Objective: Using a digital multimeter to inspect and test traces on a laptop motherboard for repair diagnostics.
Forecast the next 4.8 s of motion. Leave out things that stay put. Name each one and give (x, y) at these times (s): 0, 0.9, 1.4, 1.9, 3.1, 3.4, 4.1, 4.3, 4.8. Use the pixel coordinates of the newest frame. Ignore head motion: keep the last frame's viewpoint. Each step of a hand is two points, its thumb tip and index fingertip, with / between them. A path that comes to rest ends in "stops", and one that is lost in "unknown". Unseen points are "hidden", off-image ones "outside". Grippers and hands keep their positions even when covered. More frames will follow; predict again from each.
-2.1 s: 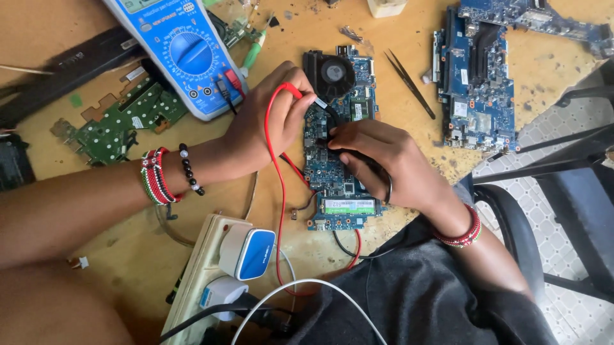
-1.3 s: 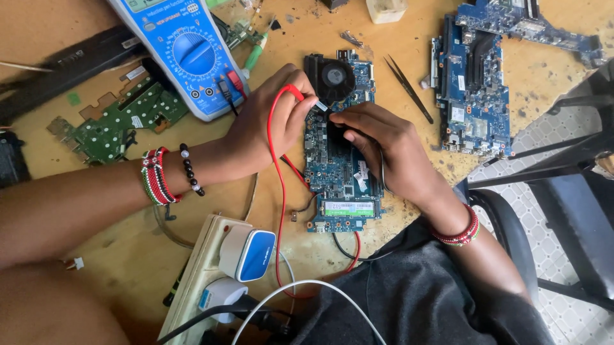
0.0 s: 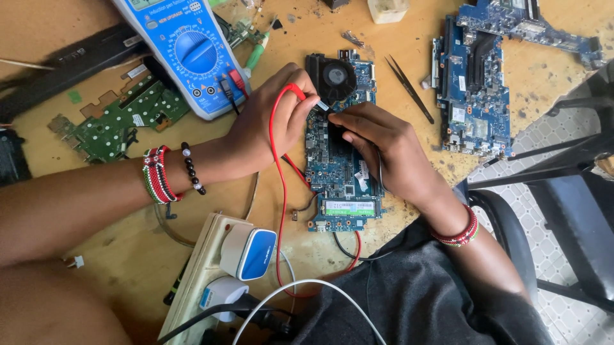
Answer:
black multimeter probe: (356, 132) (355, 134) (414, 115) hidden (362, 116) stops
right hand: (346, 135)/(331, 119) (344, 134)/(331, 119) (396, 123)/(385, 108) unknown

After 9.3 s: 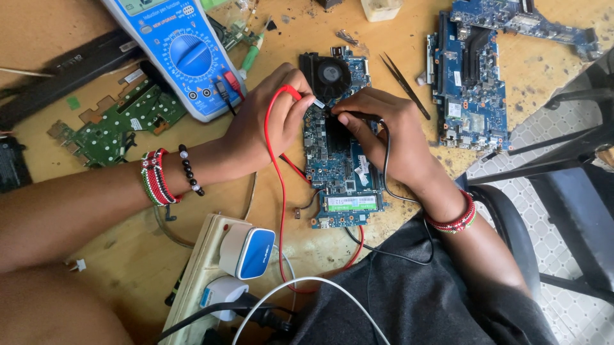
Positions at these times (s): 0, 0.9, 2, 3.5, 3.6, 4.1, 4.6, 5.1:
right hand: (340, 116)/(332, 113) (340, 116)/(333, 112) (341, 112)/(343, 108) (341, 115)/(343, 111) (341, 114)/(342, 111) (340, 114)/(342, 111) (342, 114)/(341, 110) (349, 112)/(349, 109)

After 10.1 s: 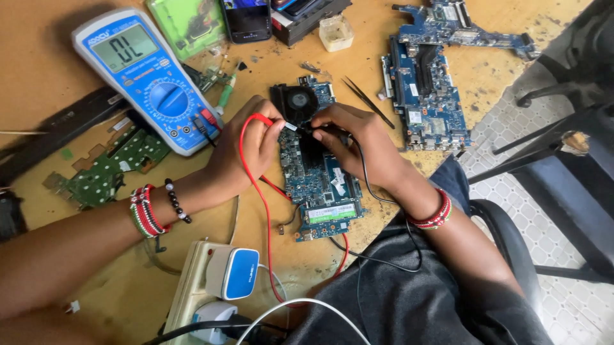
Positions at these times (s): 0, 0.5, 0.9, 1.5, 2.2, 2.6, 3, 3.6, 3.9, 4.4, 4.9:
black multimeter probe: (330, 130) (367, 92) (362, 95) (361, 95) (360, 98) stops
right hand: (314, 130)/(309, 122) (360, 86)/(348, 74) (356, 93)/(353, 80) (346, 93)/(342, 85) (354, 95)/(340, 94) stops

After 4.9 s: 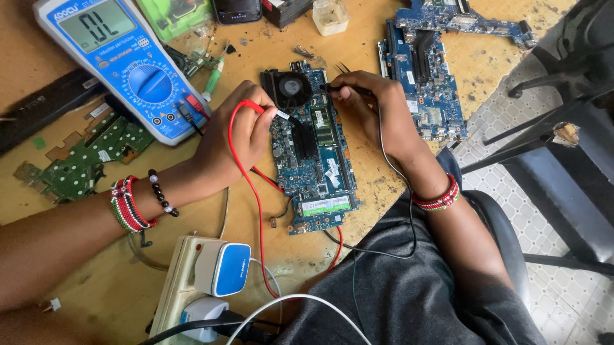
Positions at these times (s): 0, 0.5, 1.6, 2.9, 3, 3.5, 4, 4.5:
black multimeter probe: (352, 89) (346, 94) (345, 82) (332, 90) stops
right hand: (343, 84)/(330, 84) (337, 90)/(327, 85) (343, 83)/(333, 79) (333, 91)/(321, 87) stops

